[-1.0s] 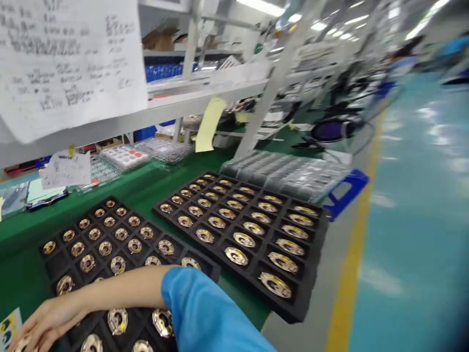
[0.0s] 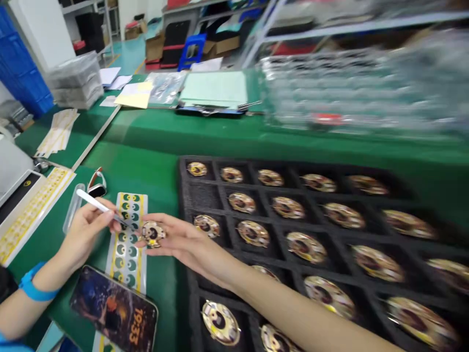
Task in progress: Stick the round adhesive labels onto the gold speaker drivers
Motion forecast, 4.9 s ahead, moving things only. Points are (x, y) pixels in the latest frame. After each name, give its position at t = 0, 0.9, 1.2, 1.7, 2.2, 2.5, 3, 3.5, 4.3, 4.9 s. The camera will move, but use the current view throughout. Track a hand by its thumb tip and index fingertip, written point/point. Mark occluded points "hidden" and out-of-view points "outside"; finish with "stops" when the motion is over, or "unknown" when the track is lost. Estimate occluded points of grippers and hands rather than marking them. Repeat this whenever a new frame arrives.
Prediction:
metal tweezers: (101, 207) (113, 235) (115, 235) (113, 228) (106, 190) (109, 190) (110, 189) (109, 197) (124, 225) (124, 228)
gold speaker driver: (153, 234) (155, 247) (156, 247) (161, 245) (165, 204) (155, 193) (157, 191) (154, 192) (166, 253) (166, 253)
yellow round adhesive label: hidden hidden hidden hidden hidden hidden (138, 199) (148, 216) (163, 252) (164, 250)
left hand: (118, 213)/(116, 214) (131, 246)/(135, 244) (133, 246)/(137, 246) (127, 234)/(126, 233) (121, 193)/(117, 192) (124, 192)/(119, 192) (125, 192)/(120, 191) (119, 196)/(116, 197) (137, 229)/(136, 233) (135, 231)/(135, 231)
right hand: (156, 242)/(142, 220) (155, 254)/(139, 233) (153, 258)/(138, 233) (151, 247)/(146, 237) (146, 207)/(152, 200) (138, 194)/(144, 190) (144, 193)/(146, 187) (146, 195)/(145, 186) (167, 263)/(151, 237) (165, 265)/(150, 235)

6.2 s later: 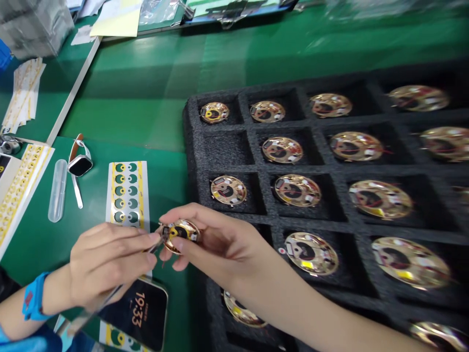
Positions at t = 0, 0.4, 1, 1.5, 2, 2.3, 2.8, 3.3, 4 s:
metal tweezers: (114, 290) (89, 234) (96, 213) (97, 203) (103, 197) (98, 194) (98, 208) (107, 223) (109, 230)
gold speaker driver: (181, 235) (189, 241) (181, 234) (217, 150) stops
gold speaker driver: (229, 190) (229, 190) (229, 190) (229, 190) (229, 190) (221, 199) (165, 244) (173, 235) (172, 234)
yellow round adhesive label: (177, 233) (177, 233) (178, 234) (198, 188) (214, 153) stops
left hand: (140, 262)/(171, 274) (111, 234)/(115, 229) (114, 213)/(113, 209) (113, 204)/(113, 202) (122, 200)/(121, 201) (117, 195)/(115, 195) (107, 208)/(112, 203) (117, 227)/(120, 221) (130, 239)/(139, 233)
right hand: (163, 240)/(157, 227) (167, 240)/(168, 241) (176, 241)/(161, 226) (211, 147)/(202, 145) (245, 157)/(243, 165) (222, 192)/(233, 195) (158, 232)/(157, 226) (163, 233)/(157, 213) (165, 235)/(147, 219)

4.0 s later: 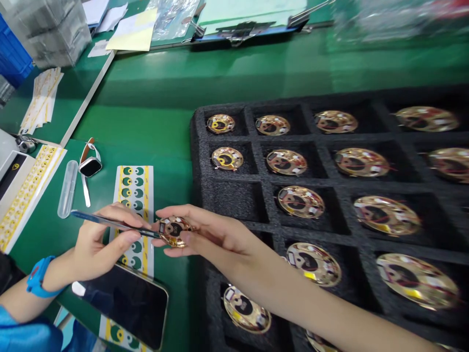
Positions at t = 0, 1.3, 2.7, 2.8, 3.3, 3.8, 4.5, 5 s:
metal tweezers: (117, 225) (103, 185) (44, 250) (66, 295) (96, 249) (113, 252) (44, 243) (53, 241)
gold speaker driver: (176, 231) (179, 238) (181, 262) (181, 265) (274, 189) (302, 171) (265, 177) (258, 178)
black smartphone: (120, 302) (120, 302) (45, 249) (36, 252) (36, 252) (38, 253) (41, 254) (66, 251)
sheet of round adhesive labels: (132, 254) (132, 254) (132, 254) (132, 254) (111, 234) (129, 271) (133, 254) (133, 254)
left hand: (135, 235)/(145, 229) (116, 186)/(114, 189) (66, 272)/(66, 245) (94, 291)/(78, 255) (99, 246)/(99, 244) (114, 244)/(128, 240) (80, 270)/(71, 223) (72, 260)/(78, 216)
right hand: (169, 234)/(152, 218) (163, 241)/(161, 227) (157, 250)/(158, 228) (157, 250)/(158, 227) (227, 167)/(235, 162) (244, 154)/(267, 147) (227, 164)/(231, 156) (225, 166)/(229, 160)

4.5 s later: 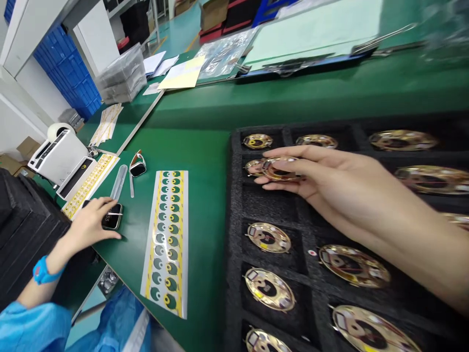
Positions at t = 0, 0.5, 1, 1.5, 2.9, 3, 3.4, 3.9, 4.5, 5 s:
metal tweezers: (103, 211) (111, 208) (192, 178) (160, 180) (140, 254) (140, 260) (142, 265) (137, 270) (143, 226) (167, 187)
gold speaker driver: (283, 169) (279, 172) (293, 169) (287, 173) hidden hidden (206, 235) (204, 236) (201, 226) (197, 220)
black smartphone: (103, 215) (121, 214) (198, 186) (165, 185) (172, 182) stops
yellow round adhesive label: hidden hidden hidden hidden (164, 290) (164, 290) (164, 290) (162, 294) (171, 263) (192, 216)
left hand: (124, 238)/(121, 204) (121, 226)/(129, 196) (192, 199)/(204, 171) (164, 198)/(175, 174) (147, 256)/(149, 270) (153, 273)/(149, 274) (152, 280)/(155, 279) (148, 286)/(153, 292) (152, 234)/(150, 233) (181, 191)/(174, 189)
right hand: (262, 166)/(262, 158) (261, 169)/(260, 162) (281, 165)/(279, 159) (273, 169)/(268, 162) unknown

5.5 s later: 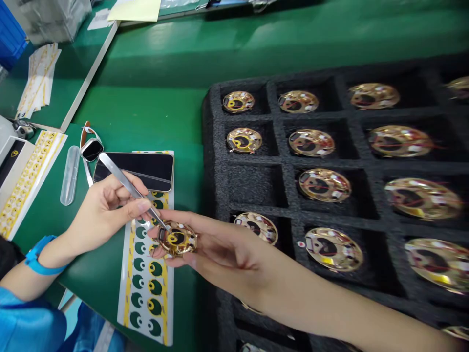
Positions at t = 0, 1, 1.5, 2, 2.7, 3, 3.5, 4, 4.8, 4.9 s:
metal tweezers: (134, 192) (134, 190) (131, 190) (130, 189) (105, 213) (113, 190) (113, 187) (112, 181) (115, 178) (115, 179)
gold speaker driver: (178, 240) (176, 240) (174, 236) (174, 234) (192, 245) (193, 253) (186, 246) (196, 250) (257, 178) (262, 185)
yellow round adhesive label: (176, 238) (173, 239) (171, 235) (170, 233) (189, 242) (187, 243) (184, 246) (193, 248) (252, 178) (258, 186)
left hand: (161, 205)/(146, 197) (161, 205)/(147, 197) (158, 204)/(147, 198) (160, 206)/(149, 201) (146, 231)/(149, 223) (136, 203)/(130, 196) (136, 199)/(130, 191) (133, 187)/(123, 180) (136, 187)/(133, 186) (137, 188)/(135, 188)
right hand: (172, 256)/(146, 212) (171, 252)/(144, 207) (176, 249)/(147, 206) (171, 245)/(145, 207) (167, 250)/(160, 240) (169, 248)/(162, 249) (168, 245)/(157, 239) (187, 243)/(168, 227) (260, 164)/(240, 173) (253, 168)/(231, 167)

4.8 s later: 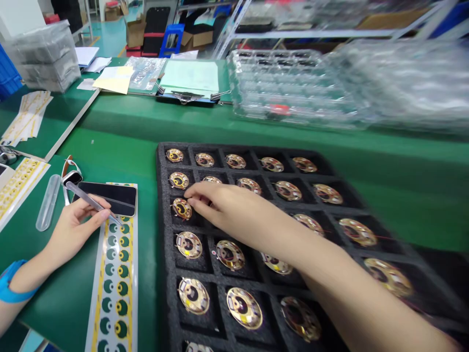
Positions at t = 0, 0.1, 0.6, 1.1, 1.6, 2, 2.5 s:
metal tweezers: (95, 204) (95, 205) (103, 213) (104, 225) (108, 233) (112, 227) (116, 233)
gold speaker driver: (188, 244) (188, 244) (188, 246) (157, 251) (147, 246) stops
left hand: (111, 212)/(109, 211) (112, 213)/(110, 213) (118, 220)/(118, 222) (120, 235)/(121, 233) (129, 245)/(135, 247) (132, 241)/(133, 241) (132, 242)/(135, 244)
right hand: (191, 199)/(183, 204) (189, 202)/(178, 200) (197, 237)/(205, 251) (157, 241)/(155, 238) (150, 258)/(131, 233) (151, 261)/(133, 236) (147, 262)/(133, 239)

